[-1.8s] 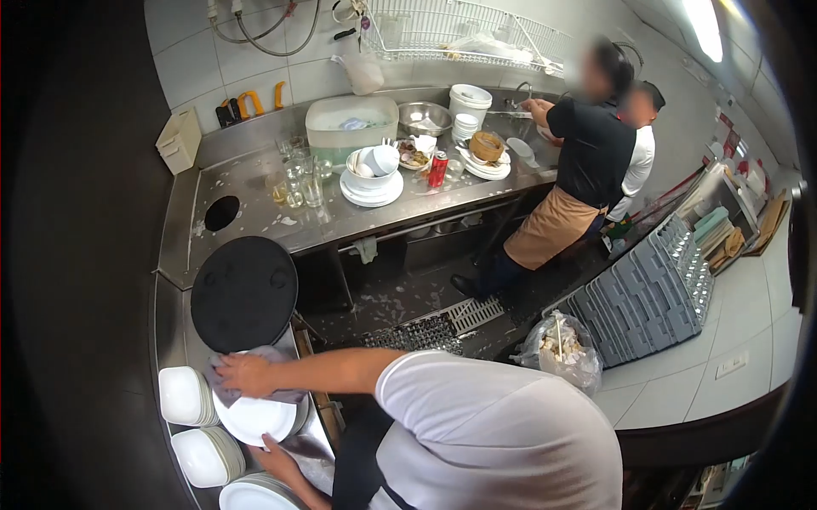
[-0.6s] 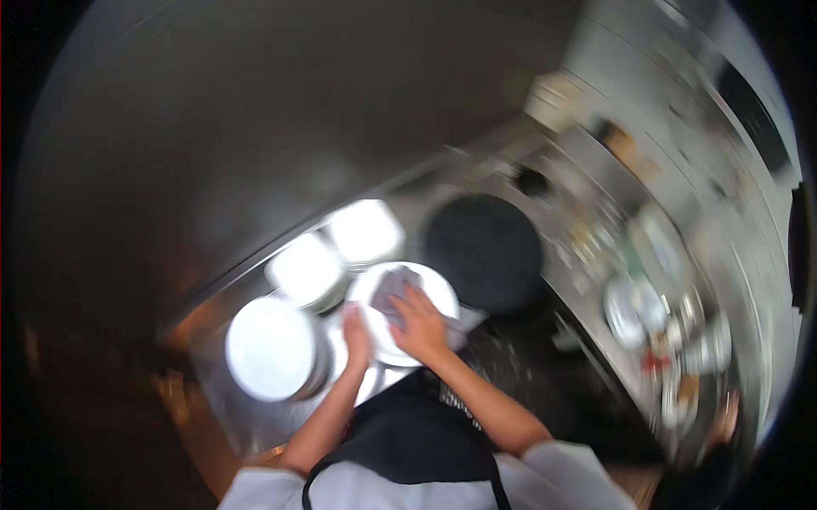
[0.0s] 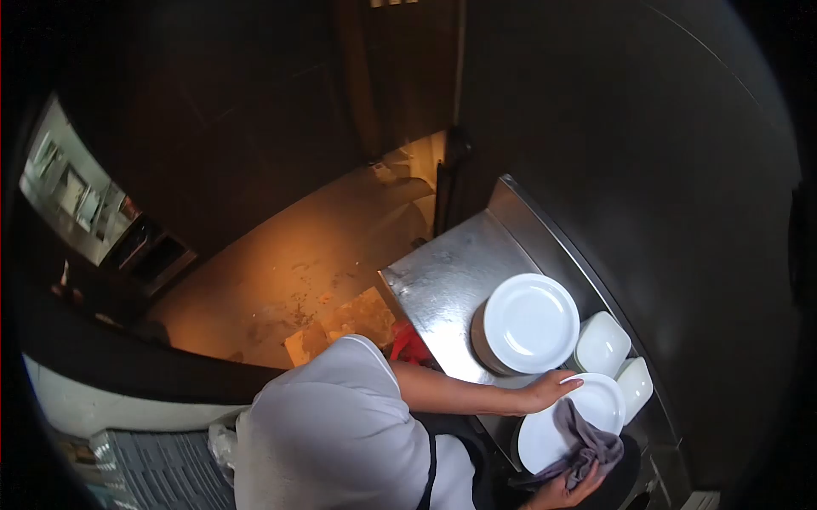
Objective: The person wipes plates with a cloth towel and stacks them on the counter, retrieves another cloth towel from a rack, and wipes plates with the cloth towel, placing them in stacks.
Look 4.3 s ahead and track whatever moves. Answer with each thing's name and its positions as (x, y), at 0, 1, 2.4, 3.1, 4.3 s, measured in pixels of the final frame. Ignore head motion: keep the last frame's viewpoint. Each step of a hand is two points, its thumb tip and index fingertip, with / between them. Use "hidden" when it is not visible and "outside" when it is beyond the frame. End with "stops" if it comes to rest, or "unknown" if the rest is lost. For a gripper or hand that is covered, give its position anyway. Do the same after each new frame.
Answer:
gray-purple cloth towel: (585, 449) (533, 393) (534, 432) (503, 455) (541, 370)
round white plate: (571, 426) (527, 454) (528, 424) (521, 430) (485, 415)
left hand: (582, 382)/(579, 382) (557, 425)/(579, 398) (578, 387)/(586, 377) (576, 383)/(586, 383) (516, 354)/(537, 344)
right hand: (582, 463)/(602, 462) outside (570, 411)/(577, 395) (533, 450)/(518, 435) (488, 410)/(512, 397)

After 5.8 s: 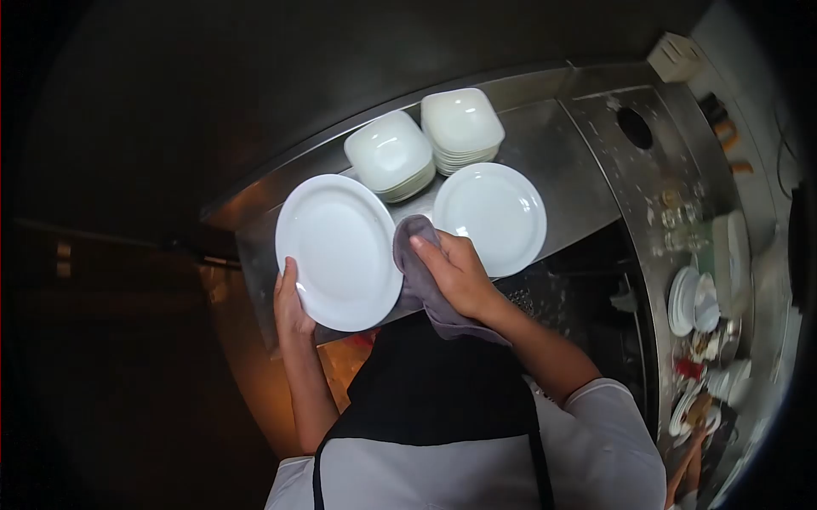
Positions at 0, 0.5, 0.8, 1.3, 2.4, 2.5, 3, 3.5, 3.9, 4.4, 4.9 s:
gray-purple cloth towel: (426, 274) (496, 234) (480, 238) (491, 217) (485, 212) (471, 213) (509, 215) (519, 179) (525, 126) (545, 181) (558, 231)
round white plate: (338, 252) (308, 242) (311, 243) (326, 235) stops
round white plate: (490, 219) (490, 219) (490, 219) (490, 219) (474, 216) (475, 227) (486, 219) (494, 216) (526, 227) (522, 241) (448, 243)
left hand: (285, 257)/(298, 249) (263, 249)/(266, 247) (266, 246)/(263, 245) (282, 249)/(281, 243) (436, 214)/(433, 217) (440, 220)/(436, 224) (432, 217)/(433, 217) (464, 223)/(441, 219) (482, 234)/(466, 208) (479, 275)/(396, 276) (380, 296)/(377, 281)
right hand: (417, 242)/(413, 251) (491, 213)/(505, 179) (463, 264)/(462, 238) (472, 224)/(466, 202) (503, 223)/(485, 213) (481, 221)/(464, 207) (525, 222)/(509, 212) (533, 195)/(524, 176) (556, 177)/(542, 158) (503, 269)/(482, 259) (559, 210)/(538, 198)

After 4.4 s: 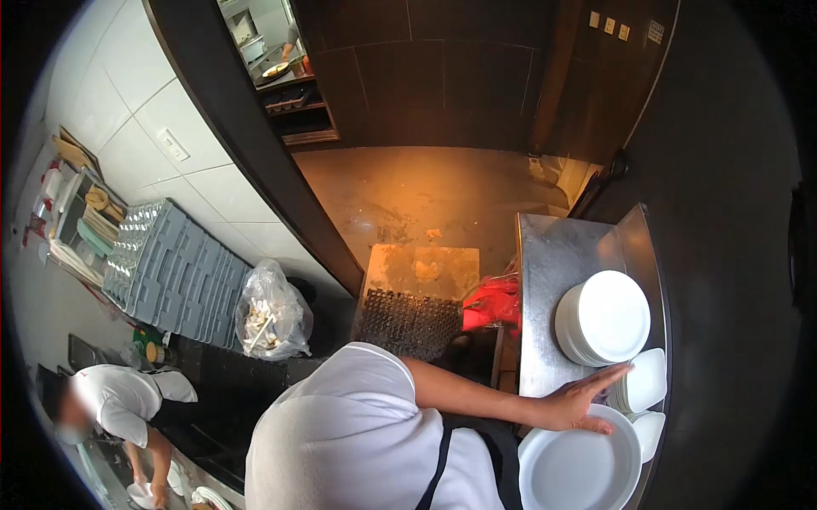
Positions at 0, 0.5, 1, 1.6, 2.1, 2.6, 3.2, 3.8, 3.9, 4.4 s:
gray-purple cloth towel: (599, 489) (557, 494) (626, 377) (636, 414) (577, 347) (590, 406) (566, 336) (631, 312) (619, 301) (543, 473)
round white plate: (580, 464) (593, 412) (562, 436) (547, 415) (527, 392) (545, 341) (447, 254) (432, 246) (450, 250) (583, 306)
left hand: (609, 429)/(627, 374) (608, 356)/(608, 356) (611, 382)/(611, 379) (592, 365)/(590, 365) (589, 317)/(598, 309) (545, 285)/(550, 293) (423, 240)/(433, 248) (403, 243)/(414, 243) (415, 245)/(427, 245) (565, 271)/(563, 271)
right hand: (555, 446)/(564, 433) (576, 496)/(585, 484) (567, 437)/(565, 415) (596, 445)/(619, 413) (561, 395)/(567, 374) (601, 399)/(590, 393) (580, 333)/(576, 329) (615, 319)/(627, 312) (593, 313)/(599, 303) (545, 494)/(553, 480)

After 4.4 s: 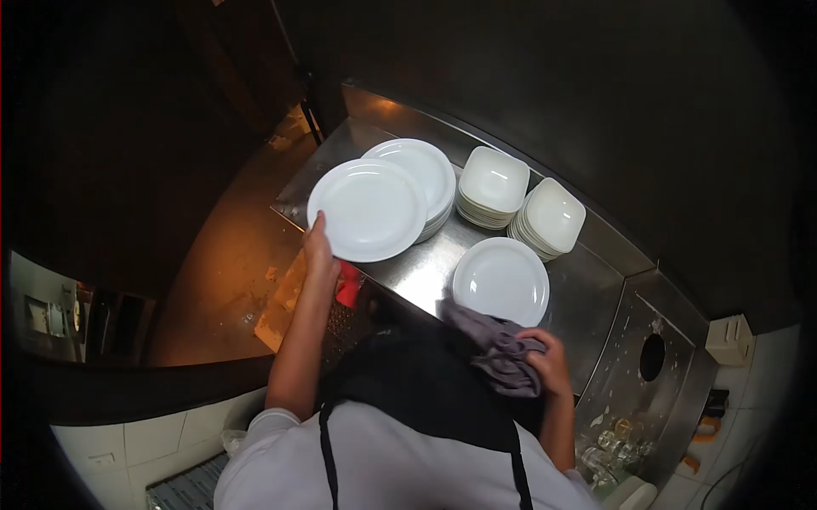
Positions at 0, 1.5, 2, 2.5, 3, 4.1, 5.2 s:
gray-purple cloth towel: (498, 347) (475, 302) (468, 300) (474, 293) (541, 297) (350, 275) hidden
round white plate: (366, 210) (403, 179) stops
round white plate: (500, 284) (500, 284) (500, 284) (500, 284) (500, 288) (472, 321) (450, 293)
left hand: (320, 212)/(325, 210) (449, 255)/(446, 254) (449, 242)/(457, 262) (464, 244)/(458, 253) (486, 262)/(474, 247) (389, 311)/(358, 267) (367, 268)/(375, 254)
right hand: (525, 355)/(515, 339) (486, 330)/(490, 306) (479, 326)/(484, 307) (474, 313)/(484, 301) (545, 317)/(559, 303) (475, 351)/(468, 326) (523, 309)/(531, 285)

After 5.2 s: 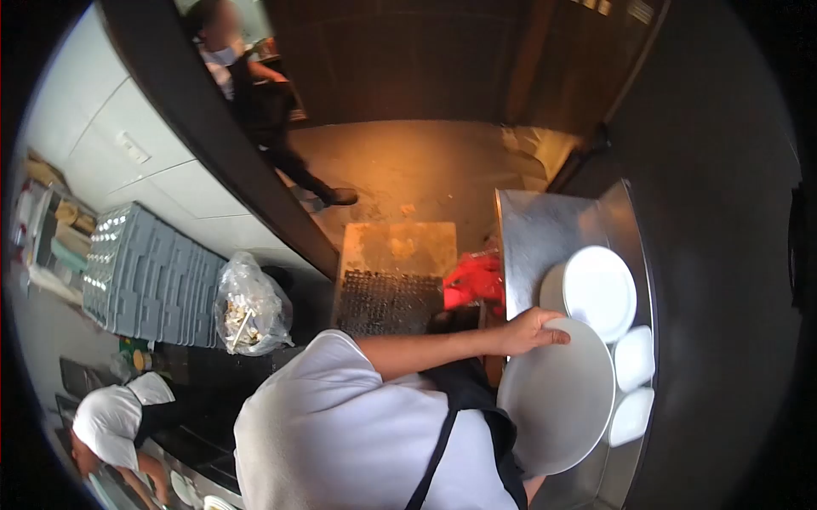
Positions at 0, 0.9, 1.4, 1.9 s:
gray-purple cloth towel: hidden hidden (611, 417) (550, 426)
round white plate: (557, 397) (554, 409) (544, 380) (560, 327)
left hand: (567, 339)/(571, 333) (569, 352)/(576, 339) (555, 320)/(554, 318) (564, 276)/(563, 277)
right hand: (584, 453)/(596, 443) (564, 416)/(564, 404) (610, 410)/(610, 391) (576, 411)/(565, 401)

